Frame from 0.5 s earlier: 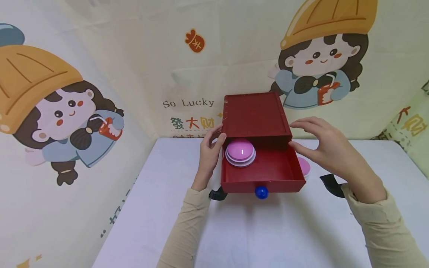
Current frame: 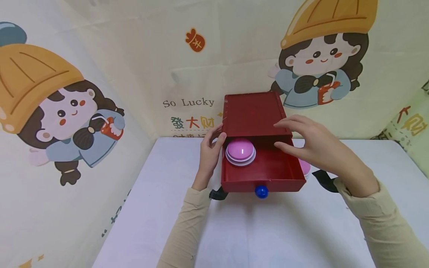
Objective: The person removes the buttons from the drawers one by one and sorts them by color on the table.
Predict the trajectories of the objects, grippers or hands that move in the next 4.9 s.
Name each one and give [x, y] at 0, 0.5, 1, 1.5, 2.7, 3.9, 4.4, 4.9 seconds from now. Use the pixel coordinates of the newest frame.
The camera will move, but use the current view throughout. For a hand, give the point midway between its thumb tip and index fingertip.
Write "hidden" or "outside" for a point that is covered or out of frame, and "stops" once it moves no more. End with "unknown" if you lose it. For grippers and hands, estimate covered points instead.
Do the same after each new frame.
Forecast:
right hand: [277, 138] [260, 142] [250, 146] [244, 150] [239, 158] [239, 156] [240, 158] [239, 160]

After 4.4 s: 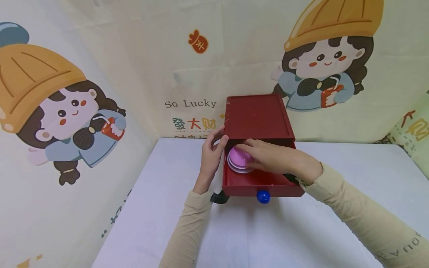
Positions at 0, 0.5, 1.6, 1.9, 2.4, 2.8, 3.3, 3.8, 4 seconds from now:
pink push button with white base: [241, 159] [241, 160] [245, 160] [247, 159] [253, 159] [259, 158] [267, 156] [275, 153] [279, 151]
right hand: [242, 161] [241, 163] [243, 164] [245, 162] [251, 162] [256, 162] [267, 160] [277, 156] [281, 156]

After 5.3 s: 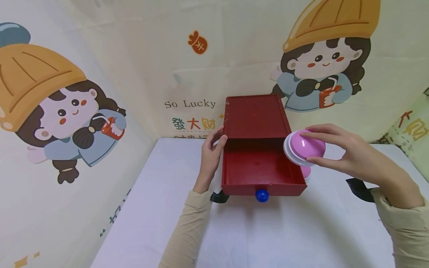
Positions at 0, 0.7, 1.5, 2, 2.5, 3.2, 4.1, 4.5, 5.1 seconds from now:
pink push button with white base: [304, 147] [317, 149] [326, 153] [328, 156] [328, 159] [328, 164] [328, 168] stops
right hand: [309, 152] [322, 151] [330, 154] [333, 158] [334, 160] [333, 164] [330, 168] [329, 170] [326, 171]

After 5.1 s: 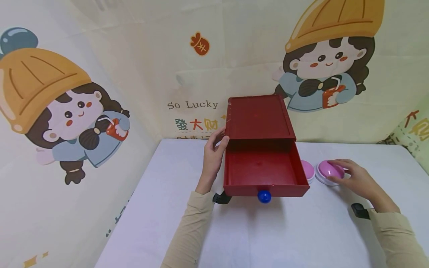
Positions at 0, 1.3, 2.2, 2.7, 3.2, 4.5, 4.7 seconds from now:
right hand: [330, 172] [332, 166] [330, 161] [327, 162] [325, 164] [322, 181] [322, 183]

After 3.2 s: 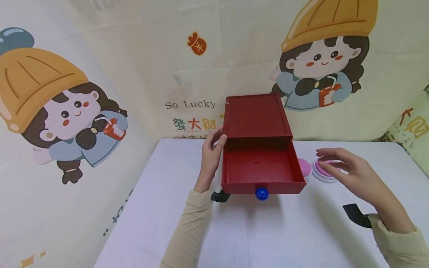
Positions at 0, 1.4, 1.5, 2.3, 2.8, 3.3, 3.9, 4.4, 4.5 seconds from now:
right hand: [321, 161] [319, 178] [319, 180] [306, 191] [296, 194] [285, 197] [273, 201] [263, 201] [261, 201]

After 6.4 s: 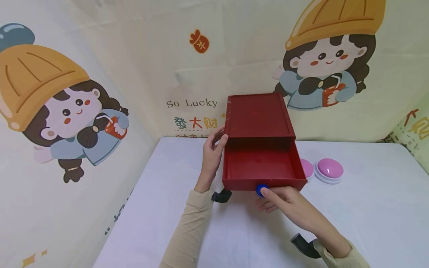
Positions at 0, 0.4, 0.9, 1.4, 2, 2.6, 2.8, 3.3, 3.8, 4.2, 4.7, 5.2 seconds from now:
red drawer with blue knob: [263, 165] [262, 162] [262, 160] [261, 158] [261, 156] [260, 153] [261, 152] [260, 150] [260, 149] [260, 148] stops
right hand: [260, 196] [260, 193] [259, 190] [258, 186] [257, 182] [255, 177] [255, 175] [255, 169] [255, 165] [255, 163] [254, 160] [254, 157]

